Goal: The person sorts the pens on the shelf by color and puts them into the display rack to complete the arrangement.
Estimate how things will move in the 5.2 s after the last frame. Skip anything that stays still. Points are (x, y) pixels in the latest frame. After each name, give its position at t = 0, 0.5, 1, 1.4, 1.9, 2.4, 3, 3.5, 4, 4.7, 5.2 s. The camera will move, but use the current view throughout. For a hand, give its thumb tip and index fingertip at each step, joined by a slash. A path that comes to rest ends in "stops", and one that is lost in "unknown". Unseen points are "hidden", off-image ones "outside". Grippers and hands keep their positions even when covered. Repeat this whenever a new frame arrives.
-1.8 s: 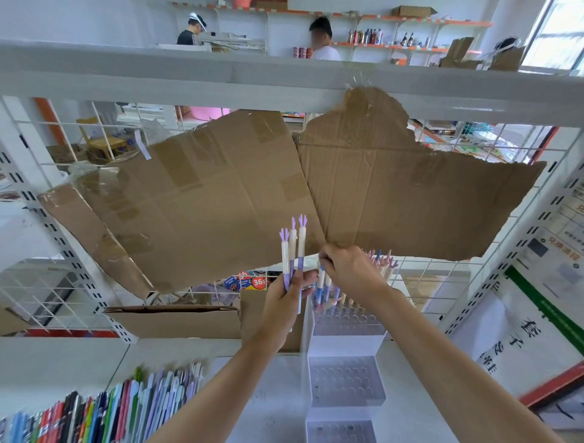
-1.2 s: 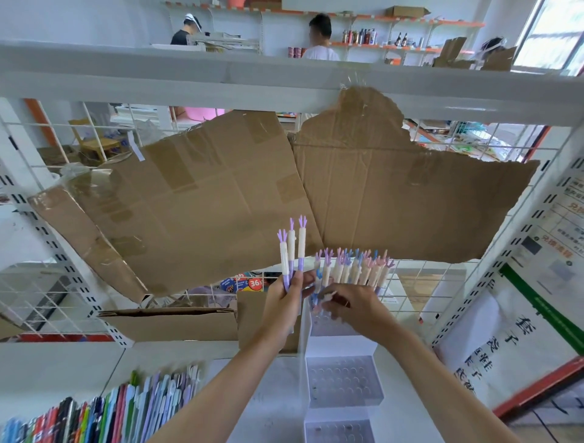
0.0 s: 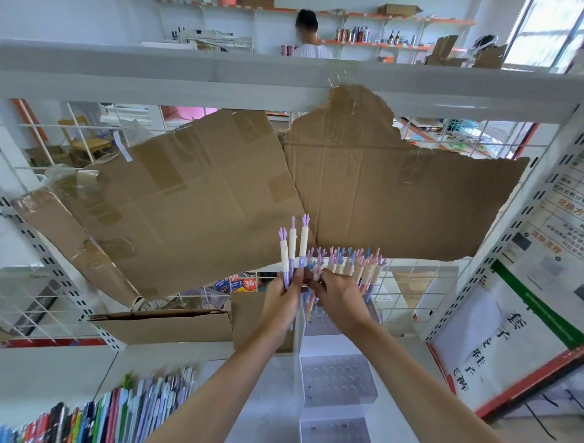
bunch of cream pens with purple tops: (293, 251) (292, 253) (278, 258) (280, 288) (279, 297) (285, 299) (285, 298) (308, 299) (278, 288) (305, 302) (296, 297)
cream pen with purple top: hidden hidden hidden hidden hidden hidden hidden hidden hidden (331, 292) (340, 276)
left hand: (299, 267)/(310, 272) (301, 268)/(312, 269) (285, 274)/(298, 288) (289, 305)/(299, 313) (288, 311)/(297, 316) (294, 314)/(300, 308) (293, 312)/(301, 311) (306, 317)/(309, 335) (282, 296)/(277, 318) (312, 310)/(314, 330) (289, 306)/(290, 326)
right hand: (311, 276)/(318, 283) (309, 279)/(323, 271) (347, 281)/(338, 276) (330, 313)/(319, 311) (364, 311)/(364, 311) (364, 304)/(370, 307) (371, 309)/(378, 309) (312, 317)/(313, 318) (332, 287)/(336, 290) (322, 307)/(324, 318) (339, 289)/(346, 297)

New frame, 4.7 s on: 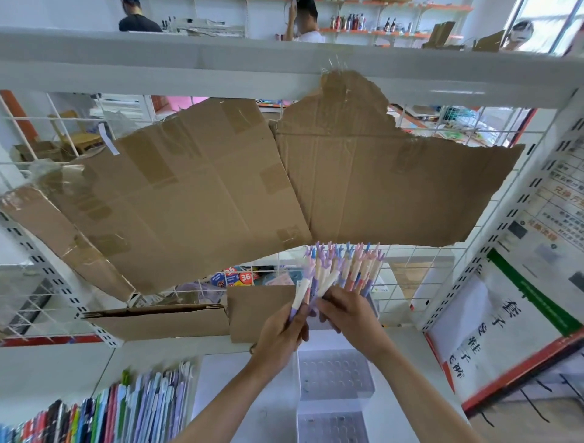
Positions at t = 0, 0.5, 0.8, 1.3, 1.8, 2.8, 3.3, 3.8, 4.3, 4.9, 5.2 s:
bunch of cream pens with purple tops: (300, 295) (292, 291) (294, 291) (362, 268) (349, 275) hidden hidden hidden hidden hidden hidden
cream pen with purple top: (327, 285) (336, 269) (333, 274) hidden hidden hidden hidden hidden hidden hidden hidden
bunch of pastel pens: (162, 404) (162, 404) (162, 404) (162, 404) (162, 404) (162, 404) (162, 404) (160, 396) (165, 386) (188, 355) (215, 322)
left hand: (307, 304)/(310, 323) (284, 300)/(286, 319) (283, 304)/(294, 314) (310, 310)/(309, 317) (302, 315)/(297, 308) (287, 325)/(286, 327) (179, 425)/(177, 417) (177, 410)/(144, 406) (176, 408)/(154, 401) (191, 381)/(186, 376) (232, 344)/(220, 346)
right hand: (318, 300)/(320, 311) (335, 281)/(342, 289) (330, 292)/(335, 295) (349, 280)/(351, 288) (340, 289)/(345, 282) (331, 321)/(331, 324) (231, 414)/(225, 406) (220, 422)/(217, 414) (220, 417)/(218, 411) (229, 372)/(224, 376) (256, 330)/(246, 327)

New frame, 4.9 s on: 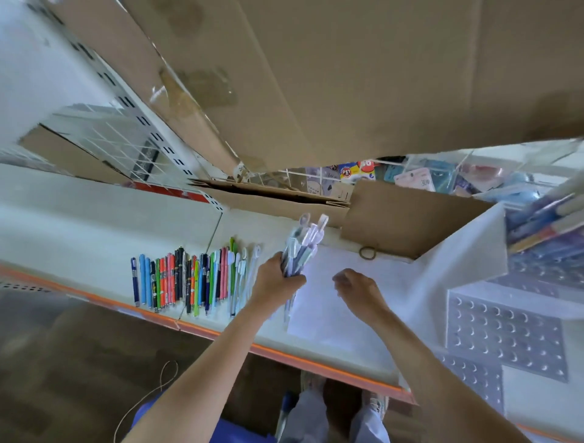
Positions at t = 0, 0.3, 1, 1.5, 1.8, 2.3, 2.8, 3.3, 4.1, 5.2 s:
bunch of pastel pens: (298, 253) (349, 239) (472, 270) (431, 272) (457, 279) (446, 274) (421, 282) (428, 284) (464, 305) (425, 296)
lavender pen: hidden hidden hidden hidden (504, 286) (554, 306) (489, 291) (477, 288) hidden hidden
lavender pen: hidden hidden hidden hidden hidden hidden hidden hidden (583, 325) (499, 313)
left hand: (299, 279)/(295, 273) (366, 269)/(353, 271) (490, 309)/(482, 289) (466, 296)/(458, 289) (498, 303)/(490, 300) (481, 280)/(471, 301) (440, 295)/(446, 308) (458, 301)/(458, 295) (506, 323)/(508, 320) (459, 308)/(460, 306)
right hand: (340, 278)/(332, 279) (398, 255)/(384, 249) (476, 227)/(525, 203) (468, 247)/(462, 235) (501, 279)/(503, 277) (560, 286)/(564, 301) (485, 284)/(486, 297) (474, 281)/(468, 304) (519, 311)/(538, 332) (494, 302)/(486, 317)

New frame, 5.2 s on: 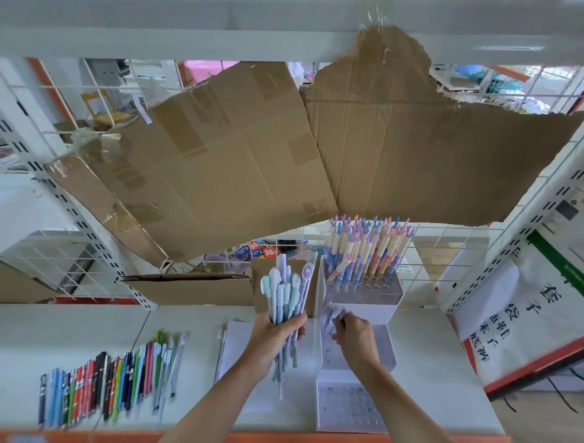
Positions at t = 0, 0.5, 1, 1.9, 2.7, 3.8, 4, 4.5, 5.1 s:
bunch of pastel pens: (283, 311) (291, 319) (303, 299) (277, 289) (284, 302) (289, 310) stops
translucent pale pen: hidden hidden hidden hidden (319, 280) (348, 311) (349, 310) (346, 308) (347, 320)
left hand: (303, 314)/(304, 314) (313, 334)/(309, 328) (319, 316)/(319, 311) (298, 306)/(299, 294) (305, 318)/(307, 310) (309, 319)/(306, 322) (315, 319)/(312, 324) (317, 321)/(316, 322) (312, 322)/(310, 327)
right hand: (340, 318)/(337, 328) (339, 318)/(335, 324) (332, 320)/(337, 329) (325, 250)/(330, 249) (317, 287)/(316, 291) (345, 317)/(340, 321) (345, 317)/(340, 320) (347, 317)/(340, 323) (345, 327)/(344, 332)

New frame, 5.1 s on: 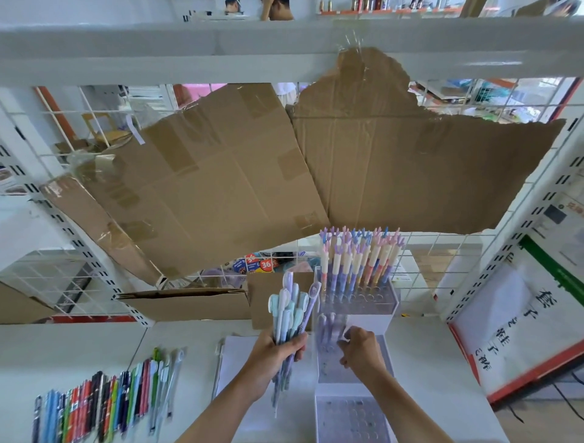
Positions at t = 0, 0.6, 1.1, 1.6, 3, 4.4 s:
bunch of pastel pens: (287, 324) (301, 325) (286, 325) (288, 329) (295, 324) (311, 328)
lavender pen: hidden (352, 316) (354, 316) (349, 330) (347, 331) hidden
left hand: (306, 335)/(304, 340) (321, 333)/(322, 338) (304, 326)/(300, 343) (307, 334)/(307, 336) (310, 324)/(310, 347) (327, 332)/(331, 342)
right hand: (341, 339)/(341, 344) (342, 324)/(344, 334) (352, 320)/(351, 328) (345, 334)/(347, 336) (369, 324)/(366, 332) (362, 325)/(367, 335)

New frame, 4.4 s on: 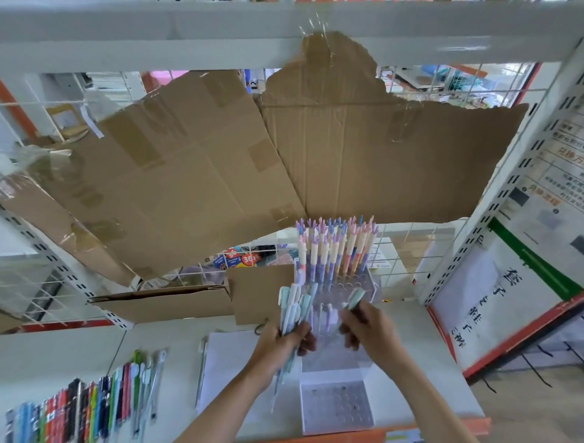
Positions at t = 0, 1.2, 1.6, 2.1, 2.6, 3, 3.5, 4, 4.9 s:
bunch of pastel pens: (291, 320) (289, 322) (312, 320) (317, 318) (298, 314) (303, 314) (309, 315) (330, 322) (287, 317)
pale blue-green pen: hidden hidden (333, 303) (349, 301) (377, 297) (360, 309) (358, 317) (356, 316) (354, 314)
lavender pen: hidden hidden hidden hidden hidden hidden hidden (356, 300) (369, 308)
left hand: (307, 322)/(311, 332) (306, 323)/(305, 332) (331, 323)/(330, 334) (335, 323)/(335, 330) (314, 310)/(319, 331) (322, 312)/(316, 331) (326, 315)/(325, 334) (349, 323)/(352, 335) (305, 306)/(303, 326)
right hand: (342, 314)/(346, 323) (341, 316)/(341, 324) (333, 316)/(334, 339) (344, 309)/(344, 326) (373, 298)/(371, 309) (361, 326)/(359, 328) (359, 326)/(357, 328) (346, 316)/(350, 334) (362, 325)/(359, 328)

